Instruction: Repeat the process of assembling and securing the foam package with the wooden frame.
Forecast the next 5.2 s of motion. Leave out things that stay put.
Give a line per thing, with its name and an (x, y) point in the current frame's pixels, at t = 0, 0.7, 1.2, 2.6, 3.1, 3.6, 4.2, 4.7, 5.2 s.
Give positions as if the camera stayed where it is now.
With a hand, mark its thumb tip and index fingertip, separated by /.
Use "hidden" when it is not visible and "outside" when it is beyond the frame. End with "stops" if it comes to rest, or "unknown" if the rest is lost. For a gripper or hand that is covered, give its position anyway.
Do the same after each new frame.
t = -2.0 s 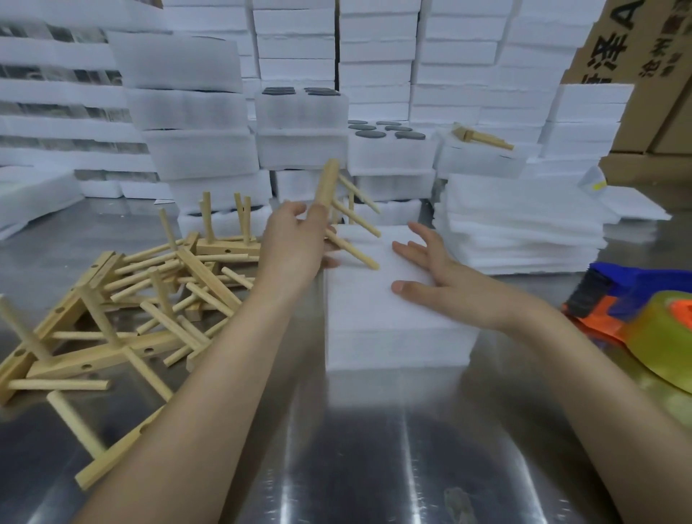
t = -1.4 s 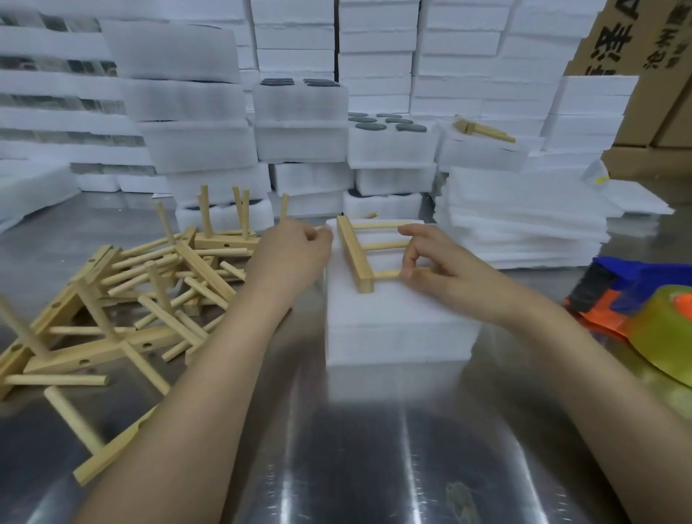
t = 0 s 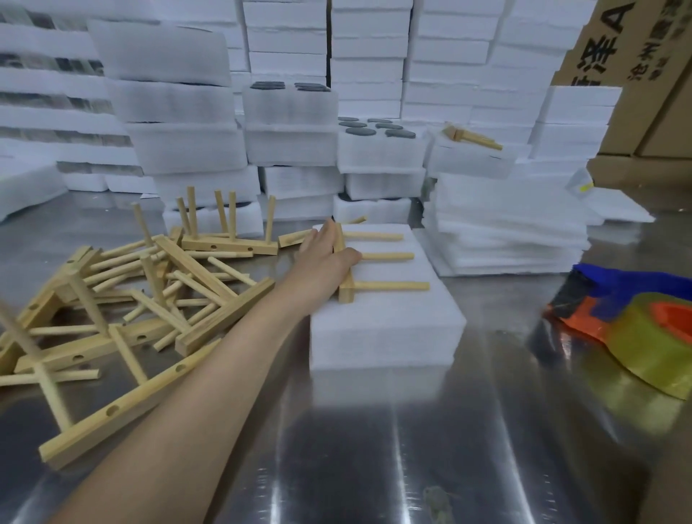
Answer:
white foam package: (384, 303) (384, 303) (384, 303) (384, 303) (384, 303) (384, 303) (384, 303) (363, 299) (353, 299)
blue and orange tape dispenser: (633, 319) hidden hidden (434, 181) (508, 199) (512, 213) (513, 215) (507, 223) (497, 239)

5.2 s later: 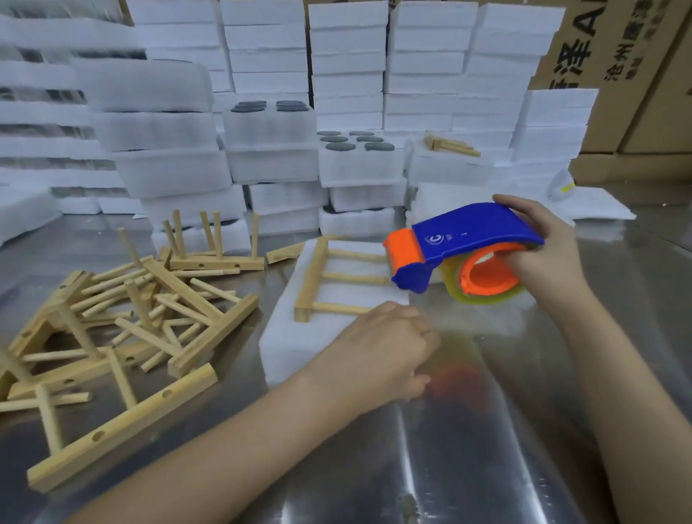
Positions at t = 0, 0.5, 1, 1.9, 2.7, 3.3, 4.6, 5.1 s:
white foam package: (330, 313) (343, 330) (338, 324) (338, 324) (338, 324) (338, 324) (333, 302) (344, 287)
blue and orange tape dispenser: (467, 248) (469, 264) (565, 305) (551, 307) (564, 313) (575, 318) stops
left hand: (435, 366)/(424, 346) (363, 245)/(354, 225) (364, 256)/(351, 235) (451, 281)/(448, 289) (444, 269)/(459, 279) (458, 221)/(468, 274) (289, 235)/(323, 246) (270, 244)/(307, 261)
right hand: (503, 257)/(493, 204) (502, 275)/(498, 215) (600, 333)/(600, 258) (603, 327)/(578, 259) unknown

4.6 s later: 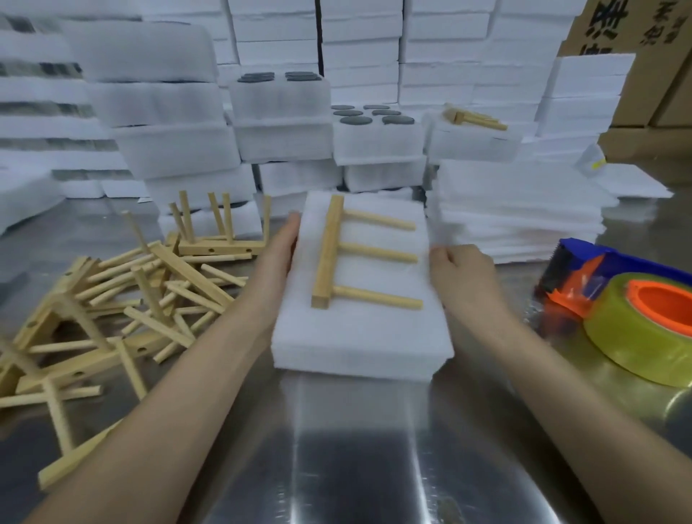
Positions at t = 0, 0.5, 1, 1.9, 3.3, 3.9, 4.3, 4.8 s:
wooden three-peg frame: (344, 251) (345, 252) (352, 245) (359, 153) (459, 61) (477, 59) stops
white foam package: (362, 290) (373, 273) (375, 266) (381, 187) (462, 88) (471, 88) stops
left hand: (307, 216)/(345, 228) (286, 226)/(326, 245) (291, 237)/(335, 247) (307, 223)/(336, 219) (347, 251)/(361, 279) (346, 253)/(359, 285) (346, 252)/(358, 284) (327, 235)/(337, 235)
right hand: (438, 247)/(434, 281) (440, 218)/(390, 228) (443, 212)/(396, 241) (462, 193)/(436, 189) (512, 57)/(530, 71) (396, 136)/(382, 129) (379, 164)/(369, 120) (425, 181)/(422, 99)

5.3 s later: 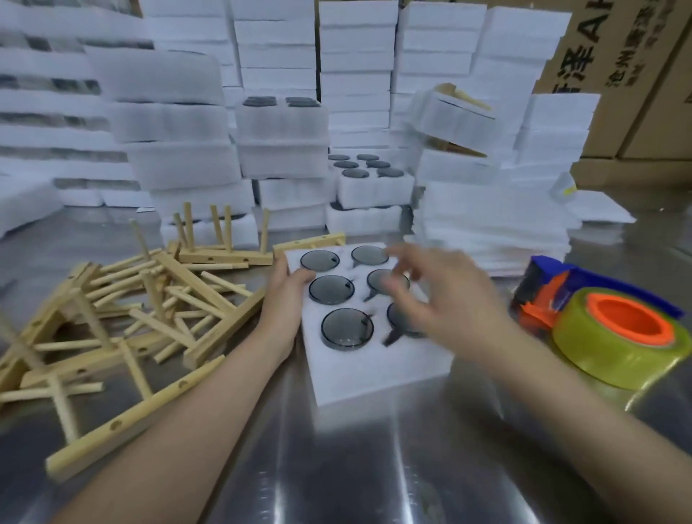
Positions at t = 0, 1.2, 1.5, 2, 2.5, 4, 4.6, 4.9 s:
foam tray with six glass cups: (368, 319) (376, 351) (376, 351) (376, 351) (376, 351) (376, 358) (374, 350) (374, 350)
thin white foam sheet: (497, 205) (344, 258) (353, 274) (369, 290) (367, 288) stops
wooden three-peg frame: (214, 324) (214, 324) (214, 324) (214, 324) (214, 324) (214, 324) (214, 324) (198, 345)
left hand: (317, 276)/(316, 258) (256, 221)/(302, 230) (308, 264)/(322, 253) (318, 271)/(332, 271) (322, 270)/(335, 260) (332, 282)/(330, 248) (277, 280)/(274, 268) (255, 302)/(253, 295)
right hand: (383, 276)/(379, 255) (431, 239)/(411, 247) (388, 268)/(397, 232) (388, 298)/(385, 247) (391, 294)/(384, 254) (393, 273)/(380, 251) (394, 268)/(387, 244) (394, 267)/(385, 245)

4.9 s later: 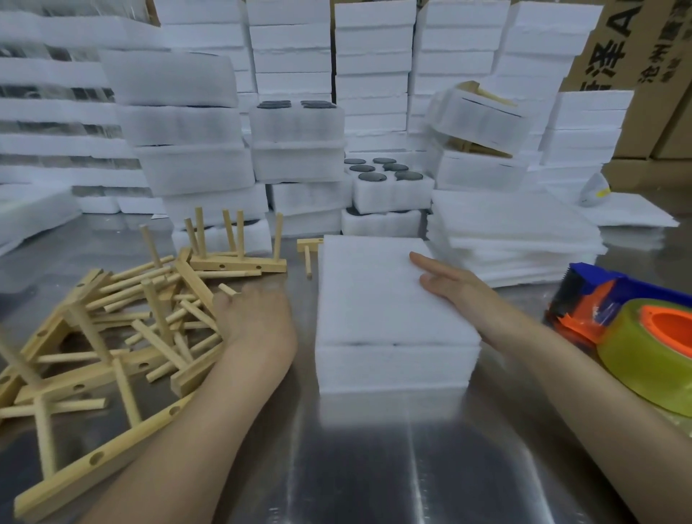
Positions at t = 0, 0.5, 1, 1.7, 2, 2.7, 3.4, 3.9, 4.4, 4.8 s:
wooden three-peg frame: (205, 359) (253, 219) (348, 290) (357, 279) stops
left hand: (267, 311)/(265, 305) (173, 164)/(228, 157) (358, 270)/(348, 250) (352, 261)/(357, 249) (331, 268)/(321, 254) (328, 275)/(324, 253) (335, 283)/(353, 267) (334, 287)/(345, 264) unknown
right hand: (416, 275)/(406, 251) (417, 274)/(406, 252) (416, 273)/(406, 248) (417, 262)/(405, 248) (420, 264)/(409, 249) (420, 268)/(414, 278) (420, 262)/(414, 261) (439, 256)/(434, 253) unknown

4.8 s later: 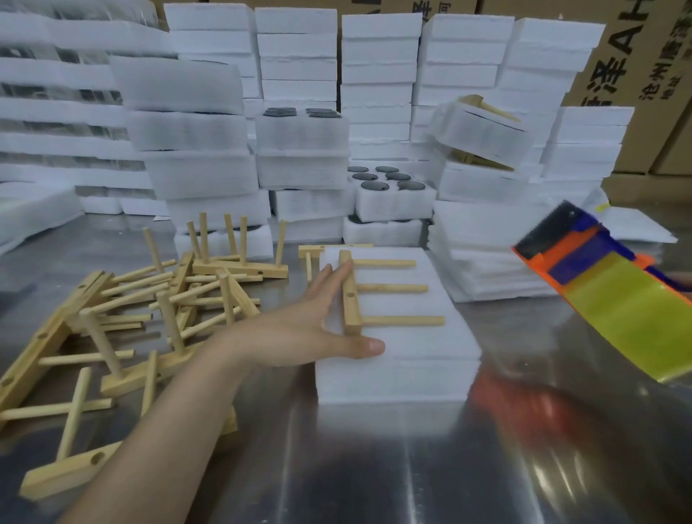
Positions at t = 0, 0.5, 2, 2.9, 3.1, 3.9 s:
blue and orange tape dispenser: hidden hidden (468, 252) (540, 240) (541, 242) (555, 247)

